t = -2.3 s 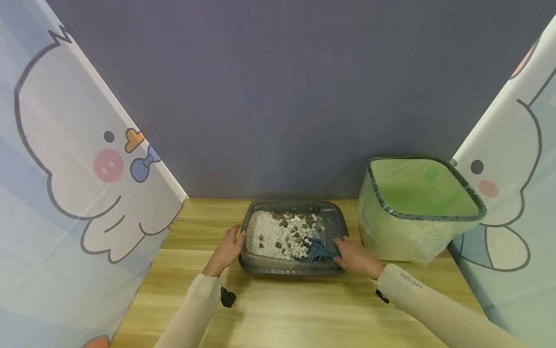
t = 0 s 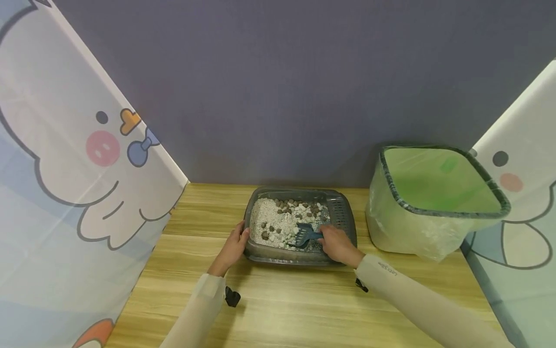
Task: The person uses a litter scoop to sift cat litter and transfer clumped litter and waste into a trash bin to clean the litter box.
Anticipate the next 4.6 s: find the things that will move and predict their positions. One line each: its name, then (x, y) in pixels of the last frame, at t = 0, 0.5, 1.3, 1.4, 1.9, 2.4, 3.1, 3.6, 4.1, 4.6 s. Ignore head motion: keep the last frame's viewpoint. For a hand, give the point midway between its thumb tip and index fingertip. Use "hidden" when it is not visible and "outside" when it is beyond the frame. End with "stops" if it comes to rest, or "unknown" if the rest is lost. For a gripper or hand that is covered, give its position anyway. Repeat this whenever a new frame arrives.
blue slotted litter scoop: (308, 235) (296, 225) (296, 205) (296, 204) (297, 206) (295, 211) (304, 207) (339, 178) (410, 155) (450, 178)
right hand: (319, 241) (312, 235) (316, 222) (316, 221) (318, 222) (318, 225) (329, 219) (375, 192) (461, 174) (505, 192)

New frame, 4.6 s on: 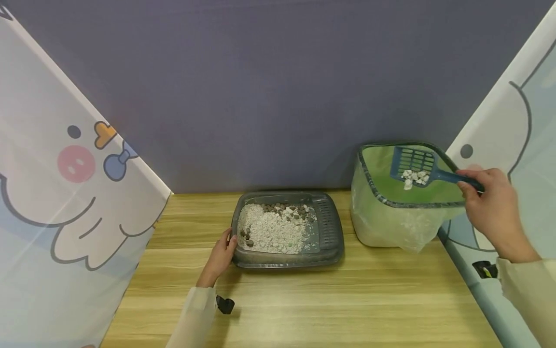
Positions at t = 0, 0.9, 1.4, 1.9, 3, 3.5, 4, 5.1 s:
blue slotted litter scoop: (423, 169) (416, 157) (319, 212) (300, 240) (289, 239) (273, 239) (260, 233) (278, 209)
right hand: (471, 178) (465, 172) (355, 208) (313, 235) (304, 243) (286, 244) (276, 234) (300, 221)

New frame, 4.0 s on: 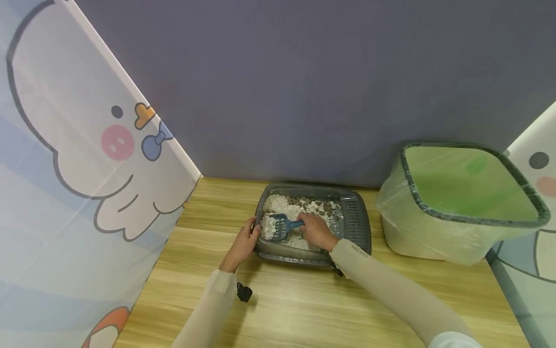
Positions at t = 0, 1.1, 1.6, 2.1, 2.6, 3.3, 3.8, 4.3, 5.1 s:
blue slotted litter scoop: (281, 226) (302, 205) (301, 206) (310, 200) (309, 201) (352, 174) (452, 149) (495, 165) (395, 185)
right hand: (298, 229) (325, 219) (328, 218) (334, 214) (336, 211) (393, 185) (503, 169) outside (439, 206)

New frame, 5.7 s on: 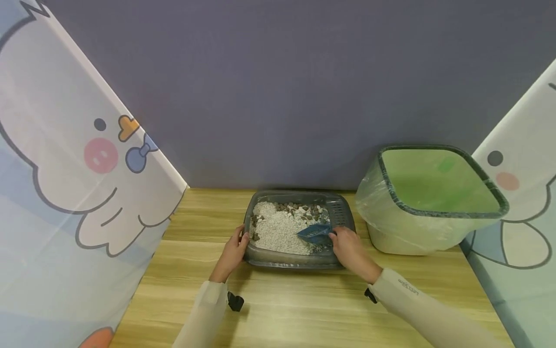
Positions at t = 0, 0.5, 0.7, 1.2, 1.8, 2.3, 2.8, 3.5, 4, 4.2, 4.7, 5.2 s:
blue slotted litter scoop: (318, 233) (313, 220) (310, 216) (304, 216) (295, 216) (294, 212) (293, 217) (296, 222) (299, 217) (298, 217) (295, 221) (301, 214)
right hand: (333, 236) (329, 223) (325, 219) (316, 220) (310, 221) (315, 227) (317, 231) (319, 234) stops

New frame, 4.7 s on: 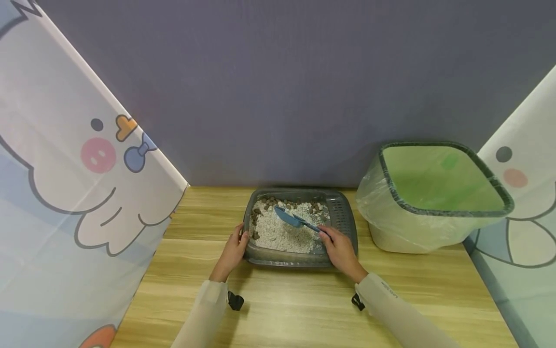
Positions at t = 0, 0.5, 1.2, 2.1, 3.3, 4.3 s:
blue slotted litter scoop: (295, 220) (301, 213) (298, 217) (302, 212) (479, 165) (322, 229)
right hand: (319, 234) (321, 232) (323, 233) (328, 225) (540, 193) (338, 232)

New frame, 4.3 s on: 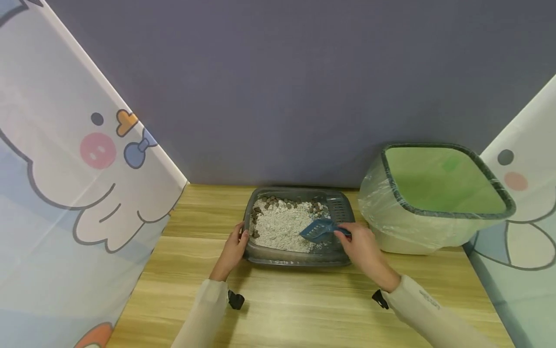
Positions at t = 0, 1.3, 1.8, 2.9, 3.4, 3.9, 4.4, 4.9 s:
blue slotted litter scoop: (323, 229) (293, 208) (285, 206) (283, 214) (300, 216) stops
right hand: (339, 232) (310, 207) (301, 203) (308, 221) (326, 229) stops

